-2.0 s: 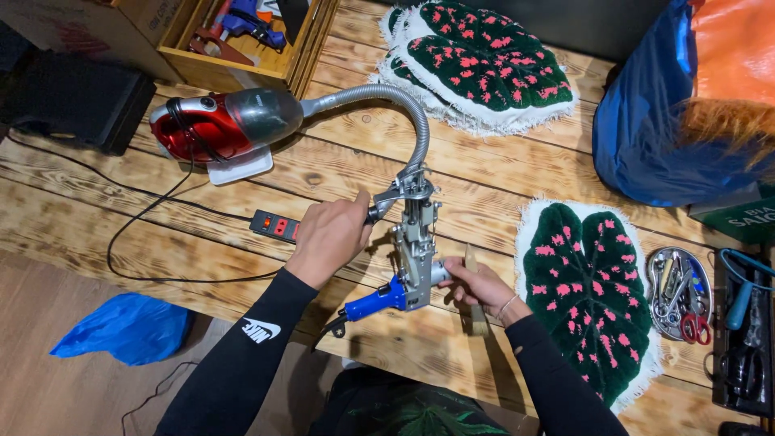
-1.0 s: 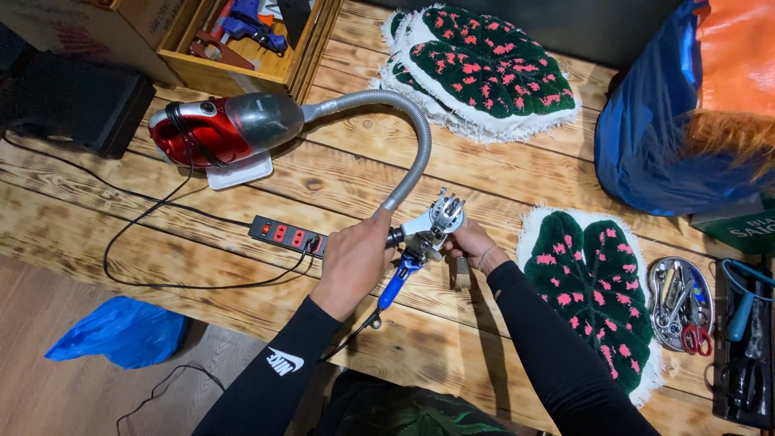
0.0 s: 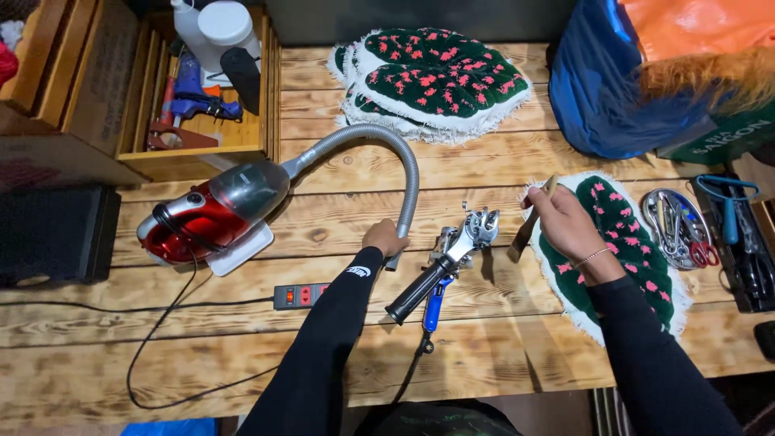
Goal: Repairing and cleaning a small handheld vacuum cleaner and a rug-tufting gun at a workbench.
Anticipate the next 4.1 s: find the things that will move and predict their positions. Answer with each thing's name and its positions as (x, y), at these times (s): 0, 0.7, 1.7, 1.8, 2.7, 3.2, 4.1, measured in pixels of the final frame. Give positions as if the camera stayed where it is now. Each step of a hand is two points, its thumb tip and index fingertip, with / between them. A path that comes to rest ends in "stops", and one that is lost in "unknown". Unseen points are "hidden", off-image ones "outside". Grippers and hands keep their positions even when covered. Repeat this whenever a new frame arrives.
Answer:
wooden-handled paintbrush: (532, 219) (492, 174) (463, 178) (459, 186) (464, 190) (448, 194) (517, 150)
grey ribbed vacuum hose with nozzle: (395, 142) (354, 154) (337, 183) stops
left hand: (409, 241)/(390, 234) (413, 182)/(413, 182) (405, 206)/(400, 205) (406, 205)/(401, 204) (407, 204)/(400, 200) stops
right hand: (535, 191)/(525, 208) (481, 180)/(497, 179) (451, 185)/(471, 177) (447, 196)/(461, 182) (451, 200)/(461, 181) (442, 208)/(452, 193) (516, 132)/(517, 154)

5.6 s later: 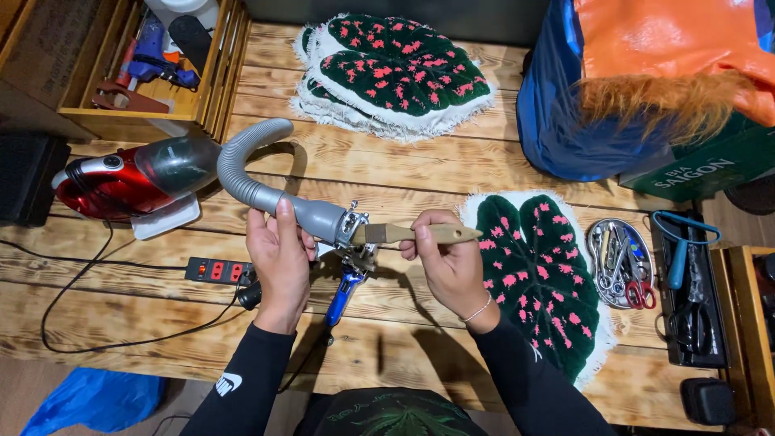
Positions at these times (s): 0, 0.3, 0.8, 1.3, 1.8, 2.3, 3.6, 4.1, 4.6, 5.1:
wooden-handled paintbrush: (418, 234) (415, 239) (395, 261) (391, 266) (414, 207) (415, 193) (399, 240) (390, 257) (400, 244) (390, 254)
grey ribbed vacuum hose with nozzle: (231, 167) (221, 168) (216, 163) (216, 166) (214, 163) (212, 161) (215, 164) (211, 164) stops
left hand: (285, 200)/(293, 201) (279, 201)/(282, 199) (282, 199)/(279, 196) (282, 200)/(279, 193) (283, 198)/(280, 193) (280, 197)/(277, 190) stops
right hand: (419, 231)/(414, 230) (419, 235)/(413, 234) (399, 265)/(395, 254) (393, 270)/(386, 259) (423, 204)/(410, 202) (416, 186)/(408, 191) (403, 240)/(396, 234) (391, 254)/(388, 247) (404, 239)/(394, 237) (396, 251)/(391, 244)

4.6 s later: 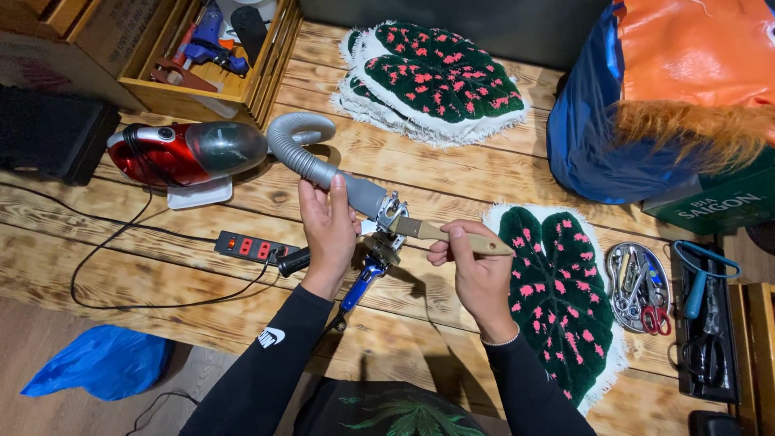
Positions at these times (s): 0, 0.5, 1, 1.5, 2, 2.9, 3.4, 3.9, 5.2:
wooden-handled paintbrush: (448, 236) (442, 243) (462, 199) (452, 166) (439, 172) (444, 198) (444, 267) (418, 273) hidden
right hand: (453, 232)/(442, 230) (449, 241)/(442, 235) (475, 187)/(459, 193) (479, 138)/(461, 160) (439, 157)/(439, 165) (420, 202)/(434, 203) (455, 263)/(445, 258) (418, 275)/(413, 263) (431, 263)/(428, 272)

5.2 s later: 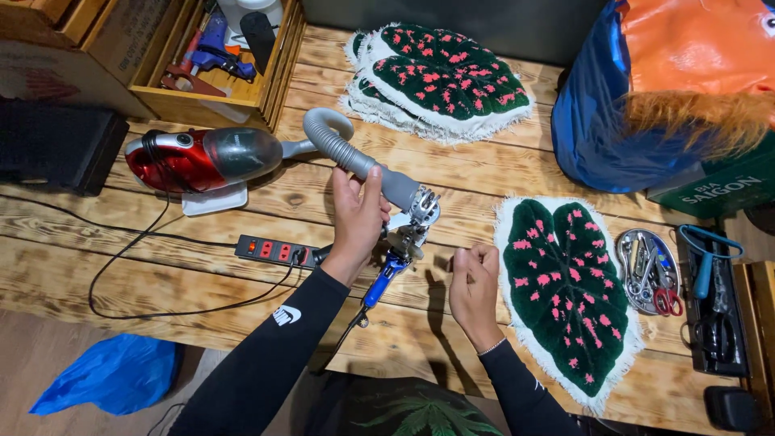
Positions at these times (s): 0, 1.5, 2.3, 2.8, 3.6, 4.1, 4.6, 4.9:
metal tufting gun with blue and black handles: (403, 240) (424, 239) (408, 229) (374, 216) stops
grey ribbed vacuum hose with nozzle: (320, 131) (275, 132) (283, 144) (300, 164) (291, 160) (296, 171) (304, 177) (304, 180)
left hand: (377, 169)/(369, 165) (330, 186)/(329, 176) (334, 204)/(328, 192) (346, 232)/(344, 216) (343, 224)/(342, 209) (352, 235)/(344, 220) (357, 244)/(348, 232) (359, 249)/(348, 238)
right hand: (460, 252)/(454, 261) (427, 271)/(428, 248) (423, 281)/(430, 252) (382, 292)/(387, 290) (364, 261)/(368, 256) (360, 257)/(365, 241) stops

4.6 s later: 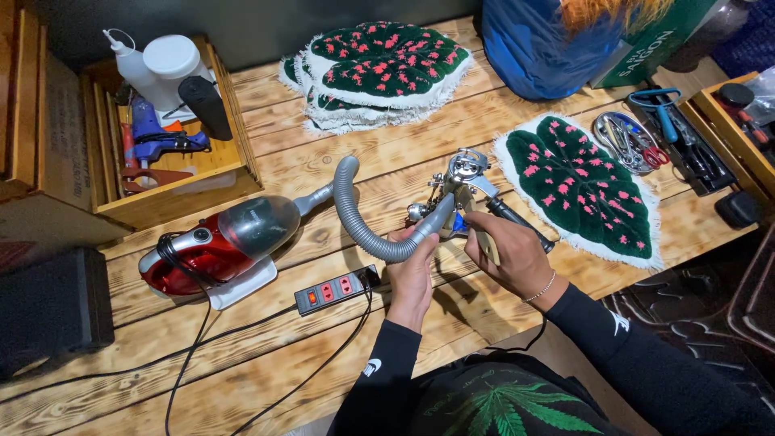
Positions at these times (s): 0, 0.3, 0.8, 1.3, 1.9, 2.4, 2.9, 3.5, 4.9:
wooden-handled paintbrush: (480, 233) (478, 236) (468, 234) (468, 232) (464, 237) (477, 242) (481, 237) (484, 238) (496, 220)
grey ribbed vacuum hose with nozzle: (345, 203) (347, 207) (348, 209) (347, 210) (346, 213) (345, 212) (345, 212) (345, 212) (322, 221)
left hand: (431, 237)/(412, 232) (434, 241)/(415, 237) (434, 242)/(415, 240) (432, 243)/(414, 241) (430, 246)/(412, 244) (430, 245)/(412, 243) (431, 245)/(414, 243) (429, 245)/(412, 245) (408, 236)/(391, 230)

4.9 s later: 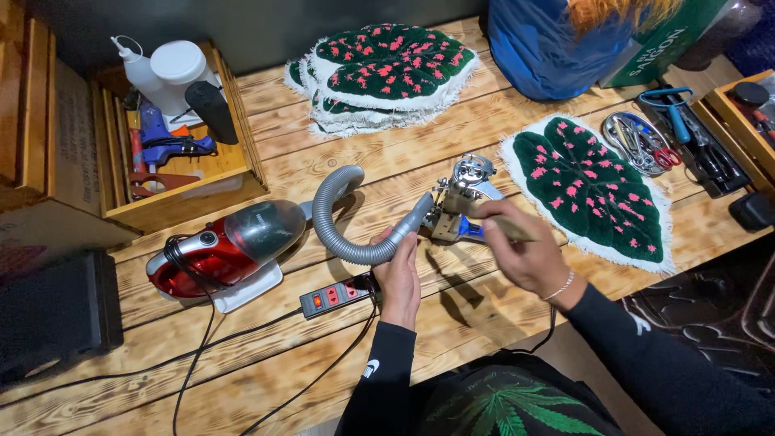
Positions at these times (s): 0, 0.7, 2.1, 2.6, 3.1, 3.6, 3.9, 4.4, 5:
wooden-handled paintbrush: (496, 222) (450, 159) (467, 164) (482, 152) (481, 149) (478, 152) (475, 153) (482, 134) (499, 139)
grey ribbed vacuum hose with nozzle: (323, 222) (294, 206) (329, 143) (352, 93) (384, 68) (384, 72) (376, 82) (361, 102) (346, 125)
left hand: (409, 237)/(392, 230) (387, 223)/(381, 215) (407, 181)/(389, 174) (430, 146)/(407, 140) (436, 131)/(422, 124) (432, 136)/(418, 125) (432, 144)/(410, 130) (427, 139)/(412, 136) (417, 134)/(401, 142)
right hand: (483, 225)/(478, 215) (453, 127)/(449, 145) (469, 148)/(464, 163) (490, 130)/(481, 145) (495, 129)/(486, 142) (477, 134)/(473, 152) (474, 136)/(469, 156) (495, 116)/(484, 128) (519, 131)/(502, 133)

